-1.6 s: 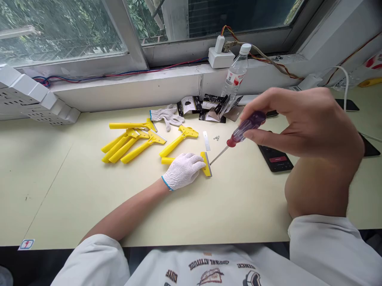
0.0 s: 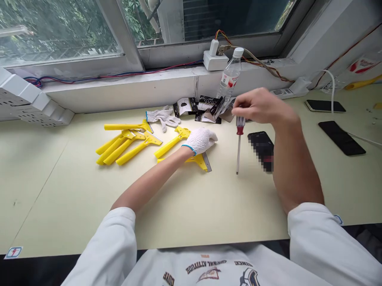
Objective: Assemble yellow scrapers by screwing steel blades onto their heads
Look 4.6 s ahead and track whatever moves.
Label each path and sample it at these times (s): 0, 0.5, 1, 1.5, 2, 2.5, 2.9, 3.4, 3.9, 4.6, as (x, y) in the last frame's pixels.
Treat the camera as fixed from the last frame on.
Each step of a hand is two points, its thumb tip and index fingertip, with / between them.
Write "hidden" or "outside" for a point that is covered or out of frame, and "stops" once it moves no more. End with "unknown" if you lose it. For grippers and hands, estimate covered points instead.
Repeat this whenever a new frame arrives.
screwdriver with purple and red handle: (239, 141) (237, 154) (233, 149) stops
yellow scraper: (191, 160) (191, 160) (184, 161) (177, 165) (175, 165) (167, 162) stops
small yellow clamp plate: (202, 163) (202, 163) (202, 161) (207, 165) (203, 161) (197, 150) (190, 147) (196, 146) (199, 147) (188, 147)
left hand: (212, 140)/(216, 141) (202, 149)/(206, 143) (185, 160)/(189, 159) (199, 167)/(209, 164) (197, 169)/(198, 169) (188, 149)/(198, 147) (183, 144)/(189, 146) (188, 152)/(193, 152) (200, 164)/(204, 153) (181, 142)/(180, 139)
right hand: (236, 112)/(239, 116) (228, 132)/(235, 131) (209, 158)/(213, 154) (219, 157)/(215, 158) (215, 159)/(215, 159) (216, 152)/(217, 153) (202, 172)/(206, 167) (219, 180)/(213, 171) (221, 169)/(223, 157) (214, 145)/(221, 141)

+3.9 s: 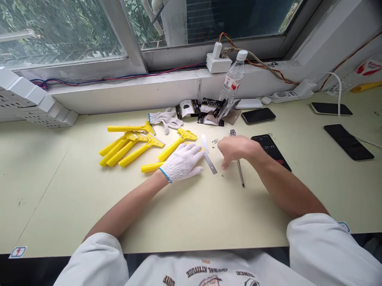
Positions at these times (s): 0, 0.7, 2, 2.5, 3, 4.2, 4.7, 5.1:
yellow scraper: (166, 165) (166, 165) (166, 165) (173, 166) (175, 169) (164, 162) stops
yellow scraper without blade: (175, 145) (174, 141) hidden (155, 157) stops
yellow scraper: (141, 150) (141, 150) (141, 150) (141, 150) (141, 150) (128, 138) (189, 165) (197, 170)
small yellow clamp plate: (201, 149) (189, 149) (188, 144) (188, 136) stops
left hand: (202, 167)/(206, 156) (183, 145)/(182, 141) unknown
right hand: (223, 172)/(225, 160) (216, 148)/(222, 144) (194, 157)/(195, 155) (199, 149)/(199, 141) (198, 160)/(200, 164) (182, 173)/(170, 162) (222, 132)/(230, 125) (227, 140)/(233, 143)

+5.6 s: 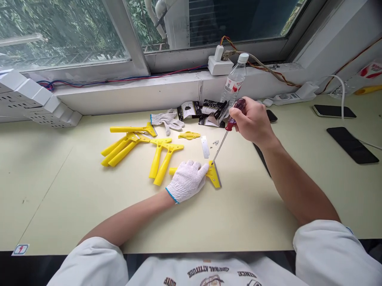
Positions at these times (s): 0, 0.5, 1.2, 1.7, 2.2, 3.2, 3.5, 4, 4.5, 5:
screwdriver with purple and red handle: (227, 131) (224, 133) (226, 143) (223, 138) (226, 145) hidden hidden hidden hidden (213, 153)
yellow scraper: (197, 172) (196, 172) (197, 172) (197, 172) (196, 172) (188, 173) stops
left hand: (202, 176)/(205, 168) (202, 176)/(208, 166) (202, 176)/(209, 167) (202, 176)/(209, 167) (202, 176)/(209, 165) (195, 176)/(200, 165) stops
right hand: (228, 109)/(238, 116) (227, 113)/(228, 118) (228, 138)/(223, 127) (225, 123)/(225, 119) (227, 135)/(227, 134) (193, 126)/(207, 134) (195, 141)/(206, 143) (207, 137)/(198, 128) (199, 141)/(203, 149) (195, 141)/(180, 131)

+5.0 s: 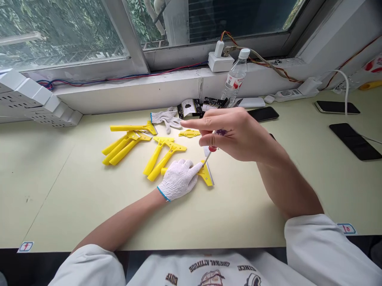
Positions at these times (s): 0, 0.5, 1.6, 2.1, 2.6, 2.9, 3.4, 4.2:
screwdriver with purple and red handle: (213, 149) (205, 146) (205, 146) (202, 146) (202, 142) stops
right hand: (195, 139)/(180, 129) (195, 111)/(201, 127) (205, 126)/(194, 131) (201, 133)/(193, 131) (199, 123)/(201, 128) (211, 118)/(195, 124) (209, 127)/(202, 127) (197, 132)/(196, 133)

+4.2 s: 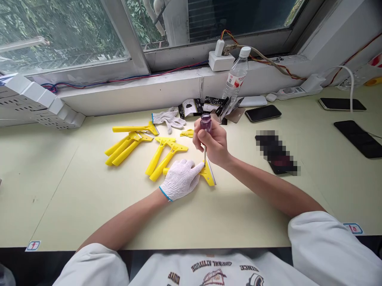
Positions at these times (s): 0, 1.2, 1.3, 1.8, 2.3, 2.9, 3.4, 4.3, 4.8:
screwdriver with purple and red handle: (205, 140) (207, 144) (206, 143) (205, 146) (207, 144) (210, 143) (211, 142) (232, 124) (256, 113)
left hand: (197, 173)/(202, 166) (198, 174)/(203, 164) (197, 174)/(202, 164) (197, 174)/(203, 165) (197, 175)/(203, 165) (197, 175)/(203, 163) (197, 175)/(203, 164) (201, 176)/(203, 162) (207, 158)/(211, 156)
right hand: (198, 131)/(198, 133) (207, 133)/(204, 131) (203, 135)/(201, 131) (195, 139)/(195, 139) (209, 130)/(198, 135) (204, 135)/(200, 130) (205, 139)/(203, 129) (231, 95)/(236, 84) (246, 78)/(253, 75)

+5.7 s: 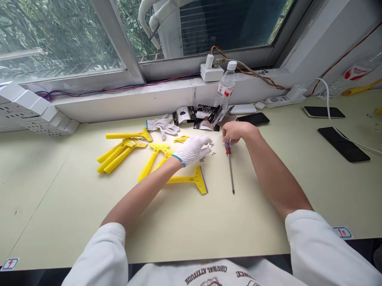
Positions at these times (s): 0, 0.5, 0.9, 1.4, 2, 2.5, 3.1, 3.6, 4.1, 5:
screwdriver with purple and red handle: (230, 162) (229, 164) (229, 164) (229, 164) (229, 164) (227, 158) (206, 140) (205, 140) (205, 151) (206, 142)
yellow scraper: (186, 180) (185, 179) (179, 172) (168, 166) (180, 173) stops
left hand: (209, 149)/(211, 144) (189, 186)/(194, 170) (182, 175)/(192, 166) (175, 166)/(182, 160) (187, 174)/(197, 170) (192, 171)/(196, 171) (197, 174)/(200, 174) (193, 171)/(199, 172) stops
right hand: (224, 143)/(225, 140) (218, 135)/(225, 135) (209, 162)/(213, 156) (207, 165)/(207, 155) (214, 136)/(226, 137) (212, 140)/(221, 142) (203, 120)/(204, 121) (202, 123)/(204, 124) (211, 146)/(206, 140) (207, 132)/(205, 125)

